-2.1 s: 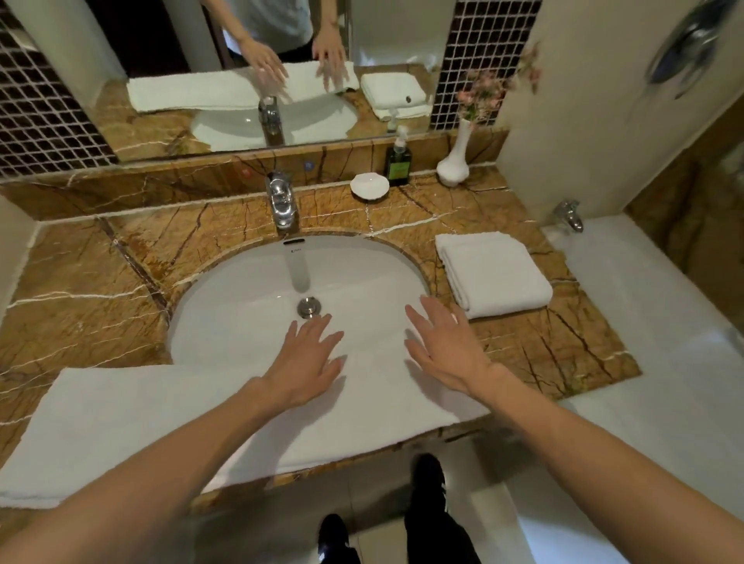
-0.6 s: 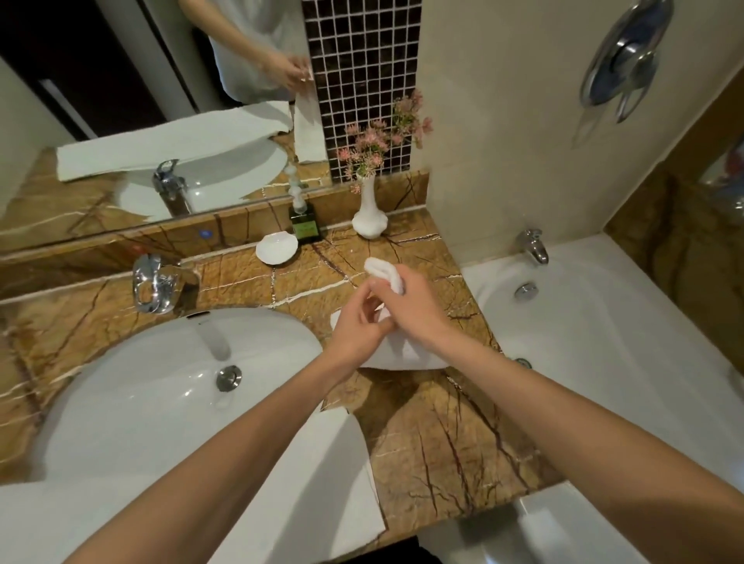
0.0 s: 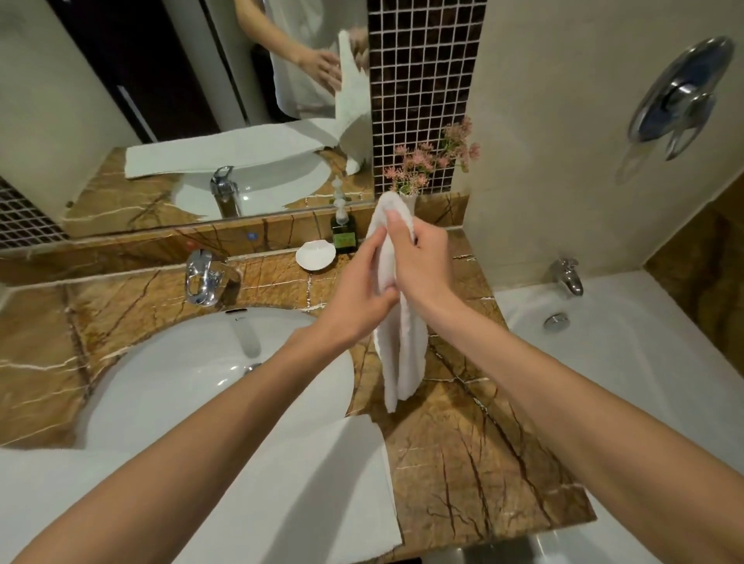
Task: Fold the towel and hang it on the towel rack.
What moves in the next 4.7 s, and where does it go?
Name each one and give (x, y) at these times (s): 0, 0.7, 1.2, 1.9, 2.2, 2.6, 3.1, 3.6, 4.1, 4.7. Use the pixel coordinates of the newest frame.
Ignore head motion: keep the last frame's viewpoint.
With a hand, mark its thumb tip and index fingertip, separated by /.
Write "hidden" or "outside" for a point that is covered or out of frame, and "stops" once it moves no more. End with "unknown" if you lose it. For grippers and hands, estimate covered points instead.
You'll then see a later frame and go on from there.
white hand towel: (399, 314) (190, 358) (108, 444) (125, 460) (139, 449) (140, 443) (153, 396) (138, 419) (156, 494) (173, 482)
left hand: (405, 283)/(389, 223) (115, 318)/(146, 310) (17, 397)/(37, 409) (11, 495)/outside (11, 476)/(10, 454) (5, 428)/outside outside/(9, 387) outside outside/(10, 483) outside
right hand: (393, 212)/(394, 245) (223, 297)/(256, 308) (214, 430)/(213, 423) (224, 420)/(247, 414) (227, 423)/(253, 407) (247, 427)/(269, 407) (296, 393)/(269, 387) (306, 391)/(295, 395) (327, 507)/(304, 488) (379, 499)/(350, 444)

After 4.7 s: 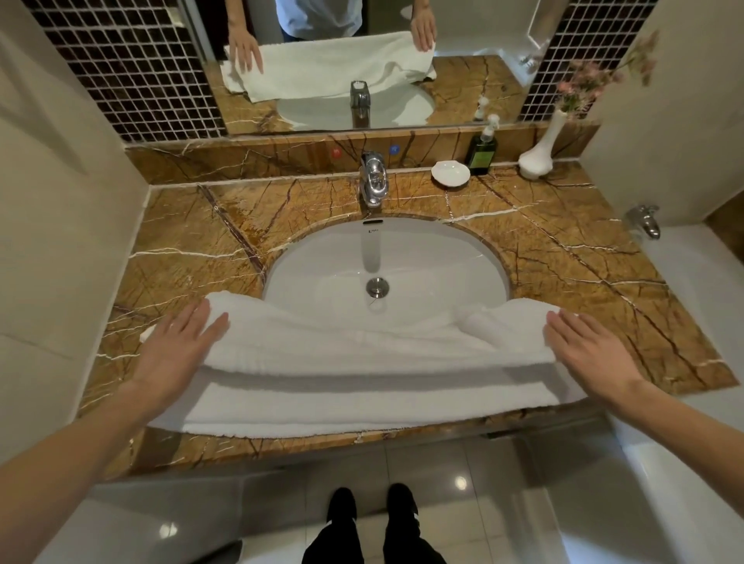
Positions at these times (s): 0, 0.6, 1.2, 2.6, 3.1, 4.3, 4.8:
white hand towel: (378, 347) (372, 362) (375, 367) (342, 376) (329, 380) (309, 392) (323, 392)
left hand: (177, 353)/(221, 312) (187, 397)/(214, 343) (185, 396)/(221, 343) (170, 406)/(220, 347) (146, 423)/(194, 366) (170, 418)/(180, 377) (212, 370)/(194, 338)
right hand: (578, 357)/(547, 316) (566, 385)/(538, 349) (406, 322)/(410, 303) (253, 307)/(256, 307) (243, 324)/(238, 322) (215, 322)/(207, 323) (182, 328)/(181, 304)

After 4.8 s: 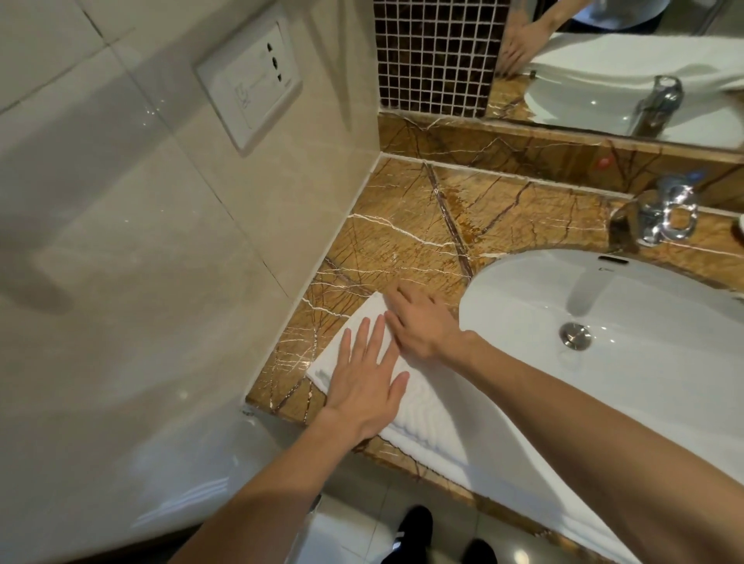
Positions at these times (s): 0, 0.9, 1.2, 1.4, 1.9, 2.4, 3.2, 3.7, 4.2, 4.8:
white hand towel: (523, 459) (564, 451) (580, 460) (583, 464) (580, 461) (609, 487) (610, 488) (603, 467) (604, 467) (619, 484)
left hand: (405, 367)/(395, 325) (468, 401)/(462, 348) (492, 415)/(482, 365) (497, 416)/(488, 361) (497, 418)/(488, 361) (491, 422)/(482, 365) (497, 425)/(464, 390) (497, 455)/(468, 473) (481, 464)/(465, 484) (536, 468)/(528, 483)
right hand: (386, 309)/(388, 283) (490, 336)/(490, 332) (517, 380)/(520, 368) (506, 368)/(514, 359) (503, 371)/(516, 371) (516, 381)/(523, 381) (508, 374)/(520, 373) (534, 381)/(556, 392) (543, 399)/(566, 404) (556, 407)/(582, 409)

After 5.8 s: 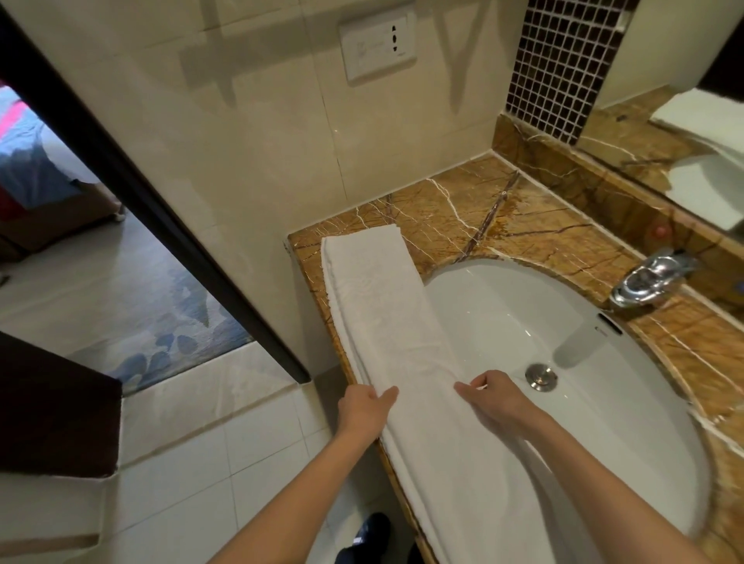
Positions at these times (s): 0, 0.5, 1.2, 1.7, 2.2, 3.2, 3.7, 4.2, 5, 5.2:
left hand: (394, 389)/(374, 408) (405, 395)/(389, 414) (432, 446)/(426, 447) (459, 501)/(455, 494) (461, 499)/(454, 498) (465, 508)/(456, 506) (470, 500)/(463, 500) (482, 528)/(470, 522) (485, 556)/(473, 546) outside
right hand: (454, 382)/(475, 398) (475, 376)/(485, 391) (490, 417)/(521, 434) (514, 445)/(533, 461) (516, 464)/(556, 490) (545, 490)/(551, 515) (560, 480)/(625, 520) (570, 479)/(611, 529) (584, 518)/(626, 561) (575, 533)/outside

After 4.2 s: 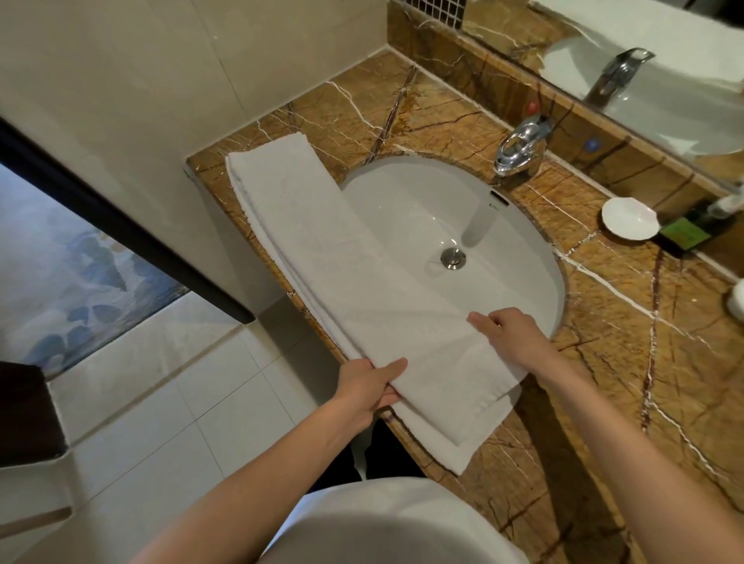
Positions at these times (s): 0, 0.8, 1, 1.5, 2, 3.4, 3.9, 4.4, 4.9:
white hand towel: (360, 291) (364, 292) (364, 297) (364, 297) (356, 296) (313, 252) (321, 255) (326, 257) (328, 235)
left hand: (407, 361)/(399, 362) (410, 378)/(402, 377) (410, 388)/(403, 390) (410, 383)/(404, 404) (322, 291)/(317, 300) (252, 181)/(244, 191) (276, 228)/(269, 232) (290, 231)/(284, 240) (303, 209)/(302, 212)
right hand: (469, 313)/(497, 338) (479, 336)/(506, 353) (475, 349)/(493, 367) (473, 343)/(485, 339) (388, 293)/(399, 276) (329, 197)/(349, 198) (340, 202)/(353, 212) (343, 218)/(357, 223) (348, 215)/(358, 218)

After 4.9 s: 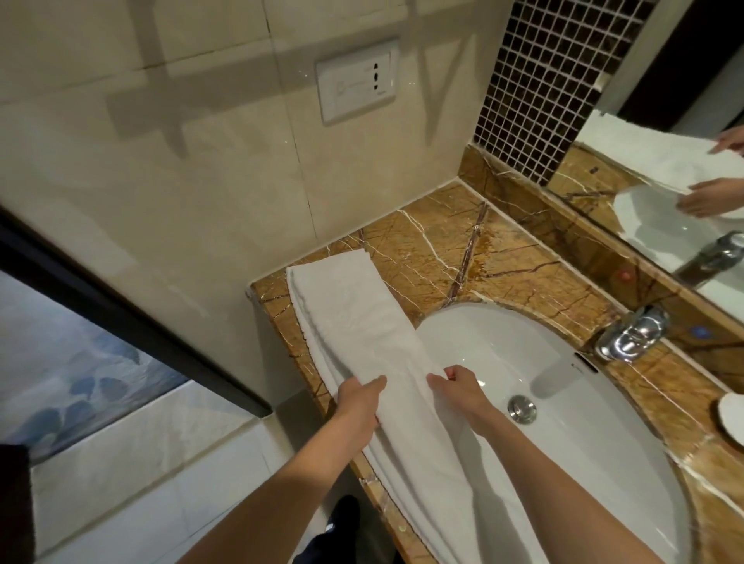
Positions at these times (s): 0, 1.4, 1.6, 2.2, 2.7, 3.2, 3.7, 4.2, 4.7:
white hand towel: (409, 407) (424, 344) (415, 341) (425, 311) (424, 214) outside hidden outside outside
left hand: (388, 380)/(383, 377) (398, 350)/(384, 319) (395, 354)/(383, 323) (386, 257)/(392, 241) (346, 45)/(359, 27) unknown
right hand: (429, 379)/(441, 385) (454, 305)/(470, 316) (451, 305)/(462, 312) (476, 234)/(480, 210) (498, 69)/(483, 21) unknown

